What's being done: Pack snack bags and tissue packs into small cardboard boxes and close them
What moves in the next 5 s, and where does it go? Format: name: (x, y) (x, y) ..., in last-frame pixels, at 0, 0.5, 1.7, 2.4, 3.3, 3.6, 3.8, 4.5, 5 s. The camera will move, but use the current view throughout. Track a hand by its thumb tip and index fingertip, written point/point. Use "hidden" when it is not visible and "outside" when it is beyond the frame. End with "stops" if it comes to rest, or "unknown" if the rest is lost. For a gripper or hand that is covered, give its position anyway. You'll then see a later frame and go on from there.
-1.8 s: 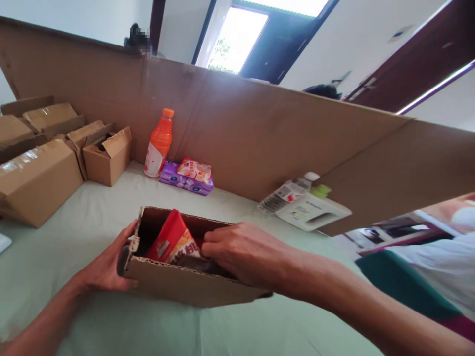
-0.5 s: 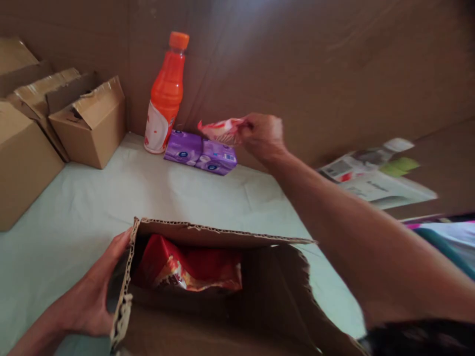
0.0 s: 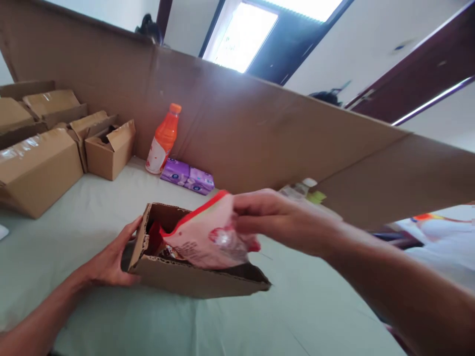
long cardboard box with torn edges: (189, 265) (191, 260) (198, 263) (188, 262) (74, 181) (73, 184) stops
small pink snack bag: (212, 237) (170, 255) hidden hidden hidden hidden hidden hidden hidden
left hand: (143, 282)/(143, 217) (143, 280)/(142, 217) (158, 249)/(151, 210) (152, 285)/(155, 244) (73, 191)/(50, 180) (77, 218)/(18, 207) (92, 258)/(76, 231) (107, 252)/(102, 241) (108, 254)/(103, 242)
right hand: (226, 227)/(237, 235) (180, 252)/(177, 259) (229, 266)/(233, 215) (224, 279)/(224, 246) (93, 229)/(95, 205) (92, 228)/(93, 209) (92, 235)/(90, 220) (139, 308)/(130, 285) (180, 291)/(174, 271)

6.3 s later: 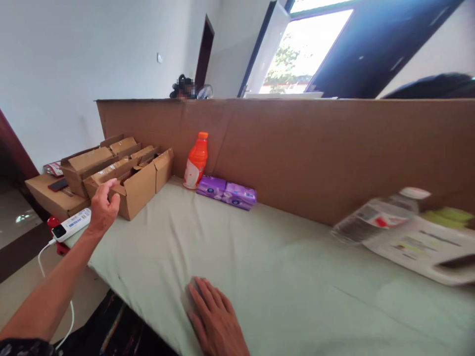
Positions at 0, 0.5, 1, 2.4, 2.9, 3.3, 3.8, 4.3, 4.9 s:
red snack bag with clear window: hidden hidden (132, 179) (132, 179) (132, 179) (157, 170) (191, 157) (217, 194) (199, 204)
small pink snack bag: hidden hidden (119, 179) (207, 186) (214, 204) stops
left hand: (116, 194)/(116, 180) (135, 180)/(135, 187) (119, 198)/(116, 184) (127, 193)/(125, 180) (128, 195)/(124, 179) (130, 193)/(124, 178) (132, 193)/(121, 175) (135, 192)/(126, 172) (163, 211)/(168, 196)

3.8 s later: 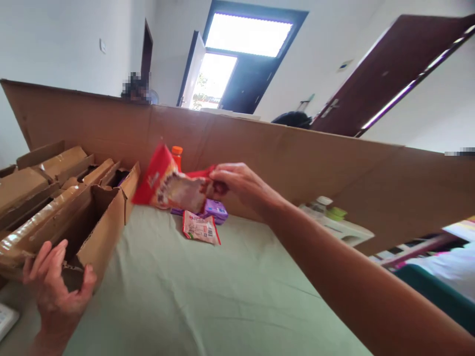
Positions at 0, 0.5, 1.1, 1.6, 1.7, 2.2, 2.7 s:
red snack bag with clear window: (174, 188) (194, 219) (177, 233) stops
left hand: (89, 260)/(63, 245) (96, 259)/(75, 235) (145, 275)/(151, 249) (143, 243)/(135, 222) stops
right hand: (209, 177)/(213, 185) (218, 206)/(221, 214) (155, 189)/(155, 196) unknown

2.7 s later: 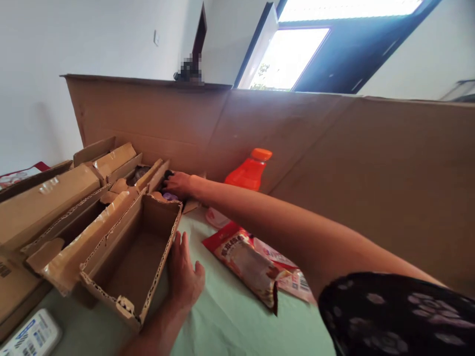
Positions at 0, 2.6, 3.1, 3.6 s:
purple tissue pack: (171, 195) hidden hidden (447, 335)
beige and silver snack bag: hidden hidden (128, 173) (289, 180)
right hand: (165, 198)/(162, 192) (125, 189)/(126, 183) (133, 160)/(136, 157) (313, 145)/(308, 160)

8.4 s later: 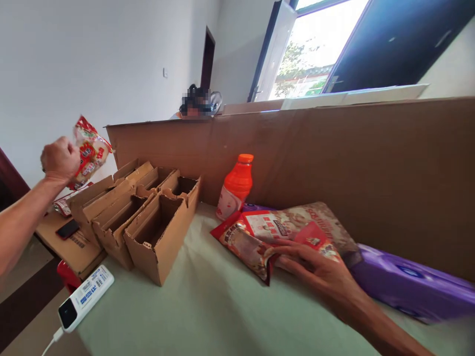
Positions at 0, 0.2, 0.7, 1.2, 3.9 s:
clear and red rice cracker bag: (89, 151) (112, 146) (253, 243) (290, 219) (297, 220)
left hand: (79, 148)/(77, 151) (97, 133)/(92, 137) (253, 232)/(238, 238) (130, 169)/(126, 164) unknown
right hand: (275, 255)/(268, 255) (256, 253)/(250, 242) (286, 236)/(266, 228) (309, 213)/(315, 216) (207, 277)/(199, 279)

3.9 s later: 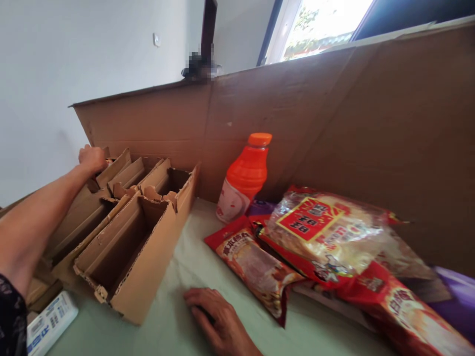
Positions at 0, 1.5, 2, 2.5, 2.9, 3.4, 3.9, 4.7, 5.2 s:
long cardboard box with torn edges: (130, 257) (130, 257) (130, 257) hidden outside hidden outside hidden hidden
red snack bag with clear window: hidden (474, 303) outside outside outside outside outside outside hidden
right hand: (194, 308)/(184, 309) outside outside outside unknown

